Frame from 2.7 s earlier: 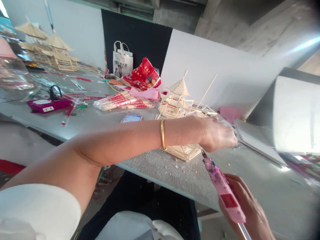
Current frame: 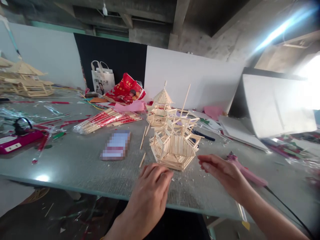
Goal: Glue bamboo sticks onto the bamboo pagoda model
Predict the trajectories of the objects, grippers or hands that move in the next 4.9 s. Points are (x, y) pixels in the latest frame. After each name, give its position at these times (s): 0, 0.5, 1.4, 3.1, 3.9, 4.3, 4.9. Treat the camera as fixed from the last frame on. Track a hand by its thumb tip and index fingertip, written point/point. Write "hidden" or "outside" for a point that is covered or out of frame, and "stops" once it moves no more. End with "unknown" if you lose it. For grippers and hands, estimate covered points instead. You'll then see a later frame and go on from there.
left hand: (166, 181)/(175, 176) (163, 177)/(170, 176) (163, 177)/(168, 177) (160, 177)/(162, 182) (163, 180)/(164, 183) (162, 185)/(165, 188) (161, 185)/(162, 189)
right hand: (205, 165)/(198, 160) (200, 163)/(194, 159) (197, 166)/(193, 161) unknown

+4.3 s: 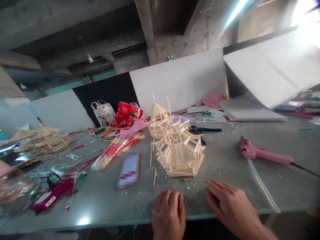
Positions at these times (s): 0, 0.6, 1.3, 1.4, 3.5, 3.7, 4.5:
left hand: (178, 197)/(181, 199) (177, 198)/(181, 201) (173, 202)/(178, 198) (166, 200)/(172, 193) unknown
right hand: (208, 191)/(214, 203) (206, 191)/(215, 202) (206, 214)/(201, 215) (198, 238)/(192, 232) outside/(188, 227) outside/(184, 230) outside

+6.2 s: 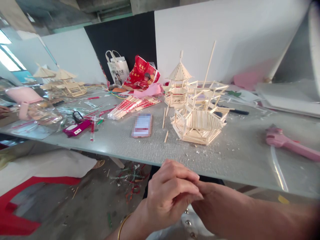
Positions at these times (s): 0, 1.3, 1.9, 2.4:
left hand: (200, 196)/(202, 193) (193, 181)/(196, 190) (190, 176)/(194, 184) (170, 141)/(169, 150)

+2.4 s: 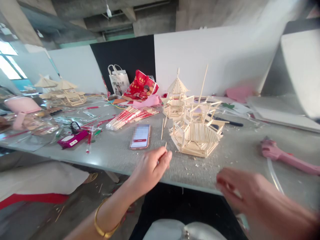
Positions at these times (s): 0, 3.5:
left hand: (170, 155)/(168, 165) (164, 151)/(162, 150)

